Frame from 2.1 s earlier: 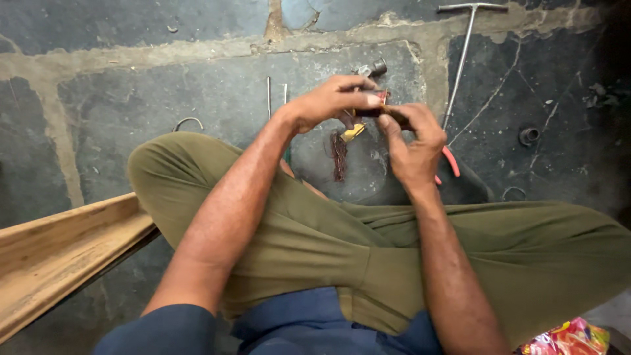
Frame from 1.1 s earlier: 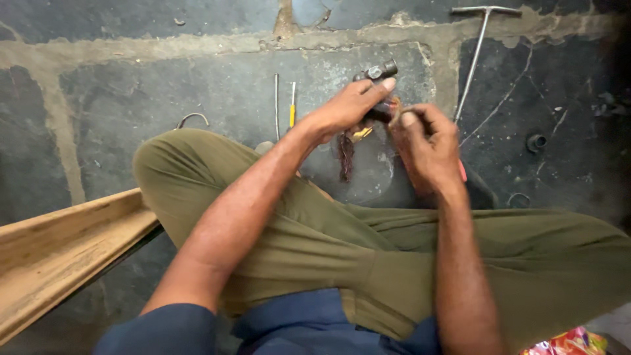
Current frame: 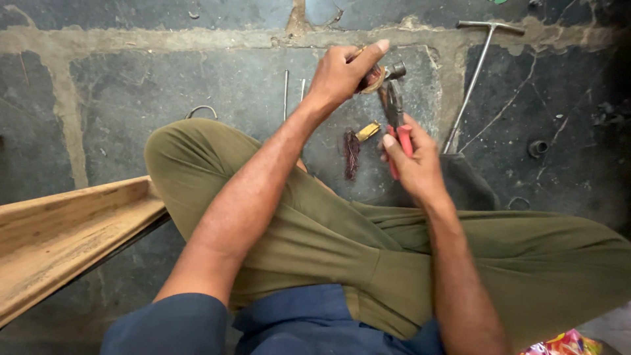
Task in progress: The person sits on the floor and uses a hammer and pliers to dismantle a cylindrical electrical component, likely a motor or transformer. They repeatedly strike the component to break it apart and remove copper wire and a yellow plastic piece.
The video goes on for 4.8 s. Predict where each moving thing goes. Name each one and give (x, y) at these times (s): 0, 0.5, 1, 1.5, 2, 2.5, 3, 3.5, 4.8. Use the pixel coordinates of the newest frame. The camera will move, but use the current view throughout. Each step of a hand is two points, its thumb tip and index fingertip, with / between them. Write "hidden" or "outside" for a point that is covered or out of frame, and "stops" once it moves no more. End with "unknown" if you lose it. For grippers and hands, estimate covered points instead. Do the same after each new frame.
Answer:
cylindrical copper wire coil: (368, 77) (369, 76) (356, 50) (340, 41) (359, 80) (347, 91) (357, 87) (354, 85) (353, 81)
wooden-handled ball-peen hammer: (400, 125) (400, 125) (400, 125) (400, 125) (400, 125) (406, 125) (444, 97) (443, 92) (418, 96)
red-handled pliers: (396, 126) (390, 130) (348, 192) (407, 159) (452, 132) (444, 122) stops
left hand: (383, 45)/(366, 82) (390, 56)/(367, 84) (347, 15)/(360, 45) (324, 4)/(338, 47) (370, 60)/(368, 84) (358, 80)/(322, 70) (354, 98)/(350, 78) (355, 99)/(351, 75) (357, 98)/(355, 76)
right hand: (386, 140)/(389, 118) (385, 139)/(391, 110) (351, 205)/(325, 197) (402, 170)/(399, 159) (436, 134)/(463, 116) (397, 142)/(416, 113) (427, 134)/(461, 105) (421, 132)/(453, 103) (403, 125)/(438, 91)

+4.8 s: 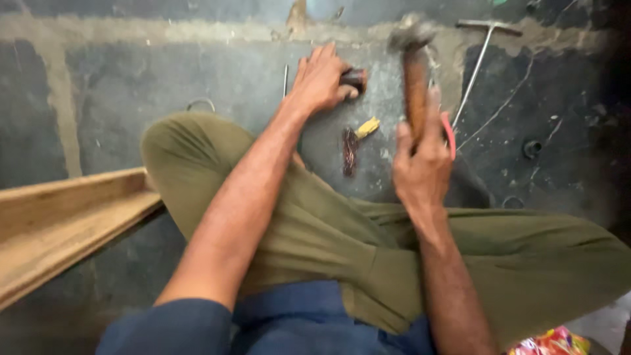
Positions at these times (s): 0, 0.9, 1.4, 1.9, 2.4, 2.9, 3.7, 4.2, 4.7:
wooden-handled ball-peen hammer: (416, 94) (418, 91) (407, 105) (460, 94) (454, 92) (421, 100) (422, 90) (437, 88) (491, 75)
left hand: (356, 96)/(353, 73) (353, 98)/(349, 75) (353, 81)/(348, 51) (346, 90)/(350, 64) (341, 88)/(348, 66) (350, 92)/(353, 71) (354, 84)/(356, 71) (348, 82)/(349, 67) (346, 82)/(346, 70)
right hand: (400, 123)/(436, 90) (403, 119)/(436, 84) (397, 130)/(420, 102) (423, 133)/(472, 102) (420, 125)/(462, 97) (405, 127)/(437, 96) (410, 125)/(444, 89) (421, 126)/(463, 91) (456, 120)/(509, 88)

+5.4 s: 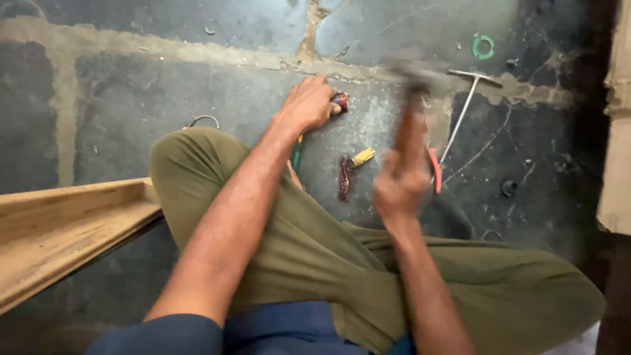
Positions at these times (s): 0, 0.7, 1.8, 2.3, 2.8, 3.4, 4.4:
cylindrical copper wire coil: (337, 103) (332, 104) (386, 144) (374, 80) (388, 101) (365, 117) (356, 110)
wooden-handled ball-peen hammer: (409, 128) (399, 126) (399, 147) (399, 147) (399, 147) (395, 143) (397, 136)
left hand: (338, 111)/(334, 102) (333, 113)/(333, 104) (382, 163)/(401, 130) (386, 100)/(385, 69) (386, 96)/(393, 93) (368, 128)/(361, 97) (354, 124)/(356, 99)
right hand: (377, 146)/(403, 108) (391, 144)/(414, 118) (404, 145)/(411, 143) (433, 151)/(435, 156) (427, 143)/(454, 116) (384, 159)/(412, 138) (391, 159)/(406, 137)

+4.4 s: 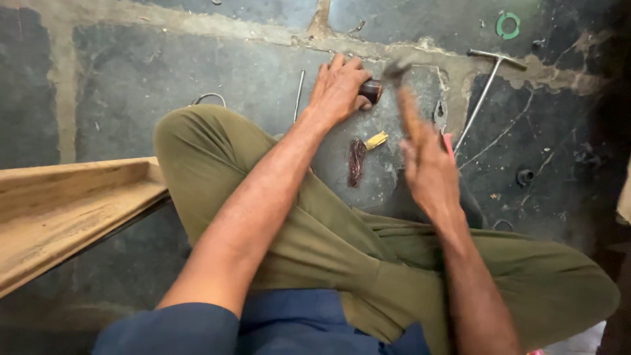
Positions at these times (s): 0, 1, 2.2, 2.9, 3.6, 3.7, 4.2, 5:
cylindrical copper wire coil: (369, 91) (369, 91) (373, 94) (374, 96) (368, 90) (367, 95) (367, 110) (370, 96)
wooden-handled ball-peen hammer: (412, 118) (412, 118) (442, 114) (529, 113) (449, 120) (446, 122) (431, 124) (529, 111)
left hand: (366, 106)/(369, 78) (364, 108)/(369, 83) (367, 109)/(371, 86) (367, 113)/(374, 86) (373, 78)/(367, 71) (374, 86)/(362, 86) (374, 121)/(369, 96) (360, 106)/(368, 87)
right hand: (406, 142)/(422, 120) (416, 135)/(444, 95) (436, 145)/(467, 104) (474, 145)/(518, 114) (440, 142)/(462, 120) (438, 141)/(458, 123) (425, 146)/(448, 114) (479, 156)/(540, 128)

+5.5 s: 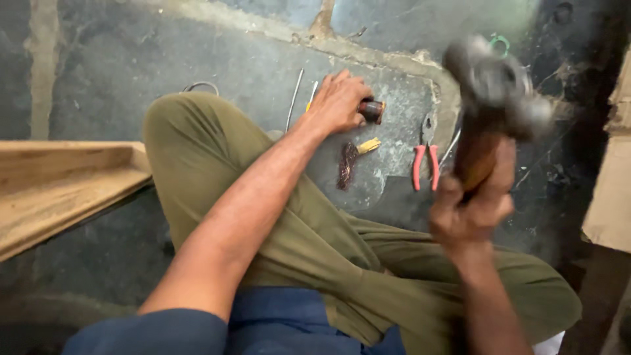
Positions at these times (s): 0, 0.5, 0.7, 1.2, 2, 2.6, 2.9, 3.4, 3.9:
wooden-handled ball-peen hammer: (483, 143) (501, 137) (428, 144) (423, 144) (537, 132) (513, 152) (480, 131) (463, 139) (461, 138)
left hand: (357, 121)/(363, 106) (357, 120)/(369, 101) (364, 115)/(370, 99) (359, 119)/(368, 102) (358, 120)/(370, 102) (357, 120)/(368, 103) (358, 123)/(370, 103) (361, 123)/(364, 103) (354, 114)/(368, 92)
right hand: (449, 180)/(505, 147) (468, 173)/(519, 140) (422, 161)/(442, 131) (418, 163)/(434, 136) (495, 174)/(520, 148) (440, 161)/(466, 133) (466, 162)/(491, 143) (454, 160)/(462, 155) (450, 155)/(455, 151)

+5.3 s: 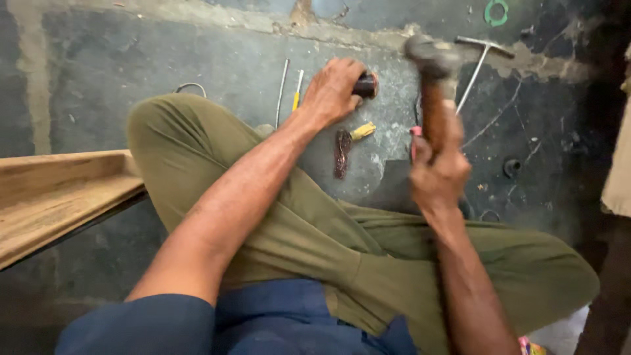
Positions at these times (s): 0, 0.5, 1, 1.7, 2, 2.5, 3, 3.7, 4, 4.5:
wooden-handled ball-peen hammer: (434, 110) (464, 118) (418, 116) (431, 114) (408, 117) (408, 117) (429, 109) (500, 117) (443, 99) (470, 87)
left hand: (357, 99)/(361, 74) (351, 97)/(357, 76) (352, 96)/(356, 76) (359, 101)/(355, 82) (356, 98)/(359, 70) (360, 103)/(365, 81) (367, 106)/(362, 87) (364, 106)/(355, 89) stops
right hand: (416, 133)/(448, 106) (431, 140)/(451, 121) (408, 139)/(427, 105) (423, 133)/(431, 128) (404, 134)/(419, 118) (403, 134)/(421, 111) (420, 133)/(440, 114) (431, 133)/(449, 111) (435, 129)/(455, 110) (454, 117)/(471, 103)

